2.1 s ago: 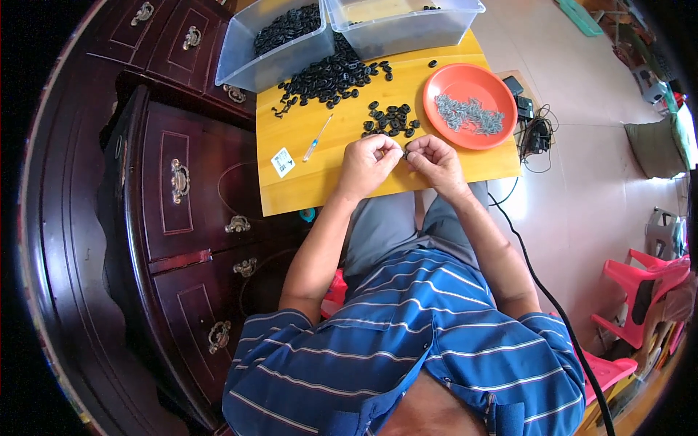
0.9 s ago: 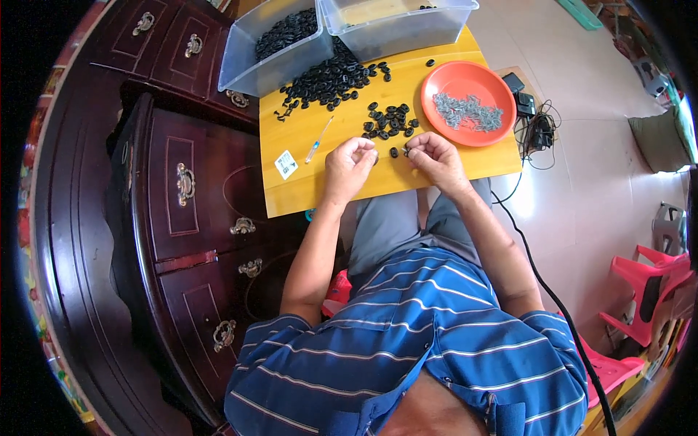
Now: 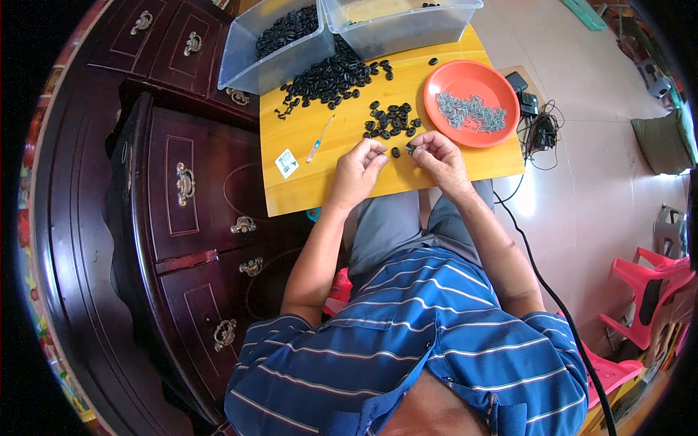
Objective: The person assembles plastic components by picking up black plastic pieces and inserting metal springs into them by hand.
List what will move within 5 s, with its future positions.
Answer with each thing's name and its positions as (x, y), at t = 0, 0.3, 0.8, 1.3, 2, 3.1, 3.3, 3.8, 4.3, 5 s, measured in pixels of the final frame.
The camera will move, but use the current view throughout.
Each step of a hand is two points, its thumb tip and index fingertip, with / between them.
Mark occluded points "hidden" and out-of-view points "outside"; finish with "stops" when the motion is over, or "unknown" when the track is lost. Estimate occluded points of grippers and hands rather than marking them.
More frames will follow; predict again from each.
black oval plastic clip half: (383, 155) (393, 152) (395, 149) (394, 151) (399, 158) (407, 151) (411, 151) (404, 148) (395, 153) (395, 152)
left hand: (384, 158)/(383, 152) (392, 158)/(396, 146) (396, 157)/(399, 143) (395, 159)/(398, 144) (402, 164)/(401, 156) (406, 153)/(407, 151) (407, 151)/(408, 149) (403, 155)/(403, 146) (394, 160)/(397, 146) (394, 160)/(397, 145)

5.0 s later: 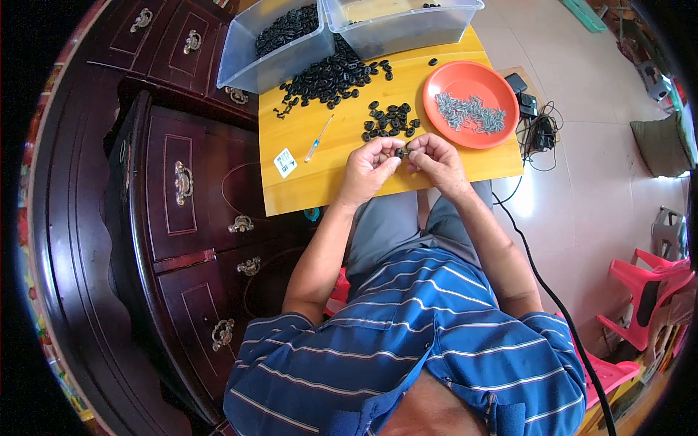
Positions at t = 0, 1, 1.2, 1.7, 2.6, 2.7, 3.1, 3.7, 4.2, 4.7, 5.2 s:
black oval plastic clip half: (406, 150) (404, 152) (404, 150) (404, 150) (402, 150) (402, 149) (399, 151) (399, 151) (399, 152) (398, 151) (359, 136)
black oval plastic clip half: (399, 153) (402, 153) (402, 151) (402, 152) (400, 152) (400, 152) (397, 152) (398, 152) (397, 153) (396, 153) (358, 136)
left hand: (399, 161)/(402, 145) (402, 162)/(405, 137) (407, 160)/(401, 128) (405, 159)/(402, 144) (404, 158)/(401, 142) (404, 159)/(401, 143) (403, 161)/(400, 144) (402, 160)/(399, 146) (402, 159)/(399, 147) (401, 161)/(399, 144) (352, 135)/(357, 130)

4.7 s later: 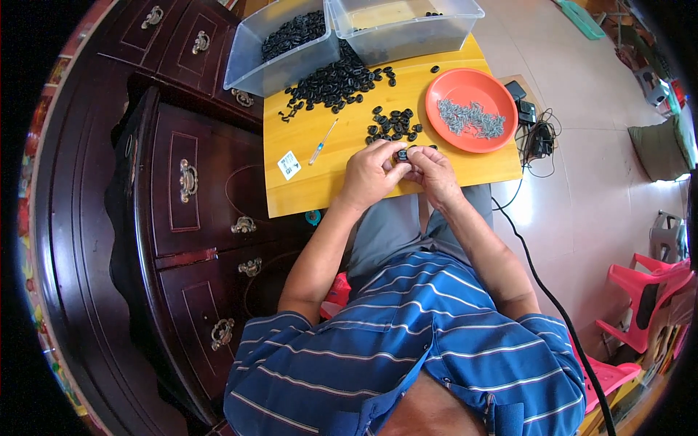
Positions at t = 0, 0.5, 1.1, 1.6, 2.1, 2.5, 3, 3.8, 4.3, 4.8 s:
black oval plastic clip half: (402, 155) (364, 140) hidden hidden hidden hidden hidden hidden hidden hidden
black oval plastic clip half: (400, 157) (363, 140) hidden hidden hidden hidden hidden hidden hidden hidden
left hand: (405, 165)/(403, 148) (357, 139)/(362, 135) (360, 154)/(359, 138) (375, 151)/(374, 132) (371, 147)/(372, 130) (361, 138)/(365, 123) (362, 135)/(363, 121) (370, 128)/(366, 127) (358, 134)/(359, 124) (359, 142)/(361, 136)
right hand: (412, 153)/(407, 158) (411, 153)/(405, 159) (601, 365)/(587, 371) outside (430, 173)/(417, 172) (417, 159)/(412, 162) (408, 162)/(405, 164) (412, 157)/(411, 161) (411, 150)/(409, 153) (414, 151)/(412, 155)

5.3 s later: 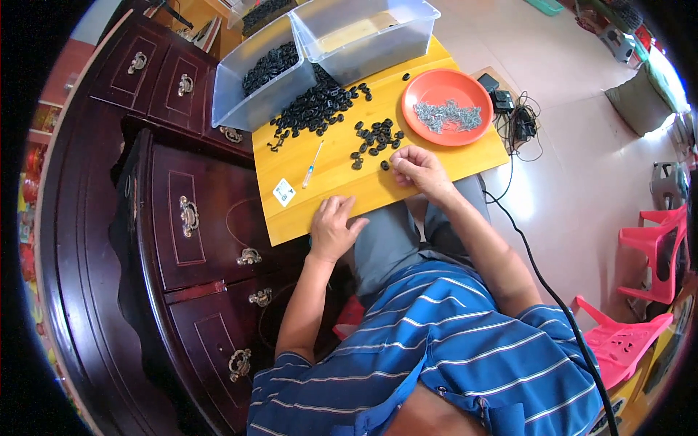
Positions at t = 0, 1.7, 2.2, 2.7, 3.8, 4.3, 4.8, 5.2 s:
black oval plastic piece: hidden (452, 164) hidden hidden (394, 168) (392, 170) (393, 165) (317, 146)
small metal spring: hidden hidden hidden hidden (387, 169) (389, 171) (361, 179) (363, 185)
left hand: (360, 217)/(354, 200) (450, 130)/(449, 126) (437, 160)/(433, 154) (416, 185)/(413, 180) (381, 170)/(383, 172) (384, 171)/(386, 172) (359, 180)/(361, 182) (360, 187)/(362, 189)
right hand: (396, 160)/(394, 162) (456, 166)/(452, 161) (449, 163)/(444, 168) (423, 181)/(419, 187) (398, 169)/(397, 165) (397, 172)/(396, 167) (396, 164)/(394, 162) (321, 145)/(323, 145)

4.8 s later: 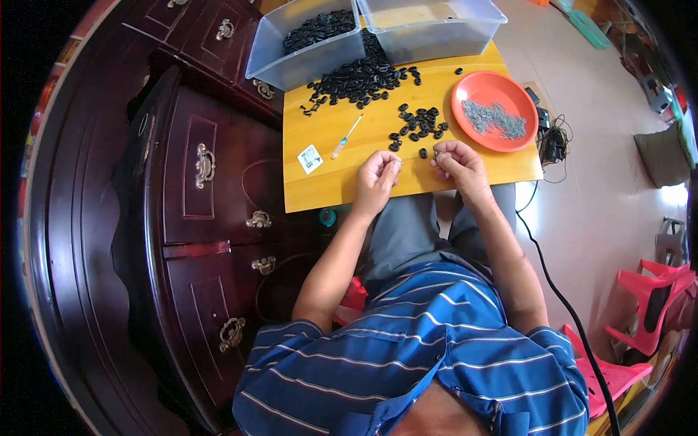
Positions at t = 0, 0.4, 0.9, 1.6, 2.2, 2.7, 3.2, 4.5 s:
black oval plastic piece: (436, 155) (361, 118) (332, 113) hidden hidden hidden hidden hidden
black oval plastic clip half: hidden hidden hidden hidden (401, 143) (423, 151) (447, 160) (441, 161)
small metal spring: (400, 161) (400, 168) hidden hidden (409, 179) (415, 171) (422, 163) (438, 161)
left hand: (399, 161)/(400, 165) (397, 169)/(397, 172) (408, 177)/(404, 179) (407, 179)/(404, 181) (404, 178)/(403, 178) (405, 177)/(404, 177) (418, 166)/(417, 167) (432, 159)/(432, 161)
right hand: (440, 155)/(437, 152) (366, 117)/(367, 118) (334, 109)/(335, 111) (387, 101)/(388, 101) (406, 144)/(405, 140) (404, 142)/(406, 139) (450, 162)/(446, 156) (446, 163)/(443, 156)

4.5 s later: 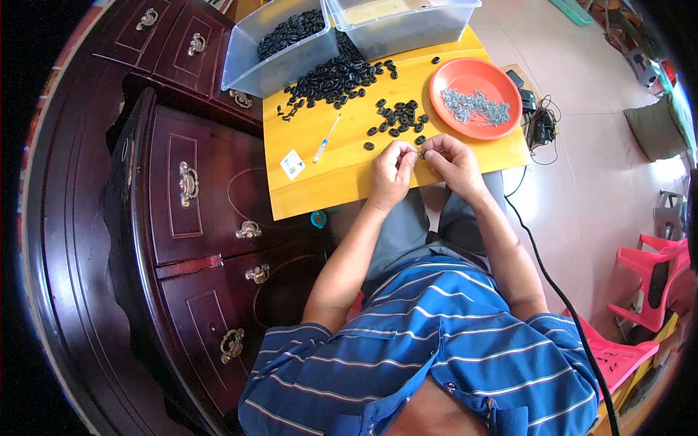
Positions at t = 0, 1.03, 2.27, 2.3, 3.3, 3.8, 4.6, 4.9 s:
black oval plastic clip half: (402, 146) (402, 146) (396, 144) (396, 144) (409, 153) (411, 155) (412, 162) (413, 163)
left hand: (413, 153)/(413, 154) (395, 151)/(398, 137) (396, 146)/(401, 145) (396, 145)/(401, 145) (413, 162)/(411, 145) (415, 164)/(414, 147) (413, 171)/(418, 156) (420, 176)/(423, 150)
right hand: (428, 155)/(425, 148) (430, 150)/(431, 145) (429, 150)/(431, 145) (429, 150)/(431, 145) (429, 153)/(430, 147) (427, 155)/(428, 149) (420, 162)/(419, 157) (420, 161)/(414, 162)

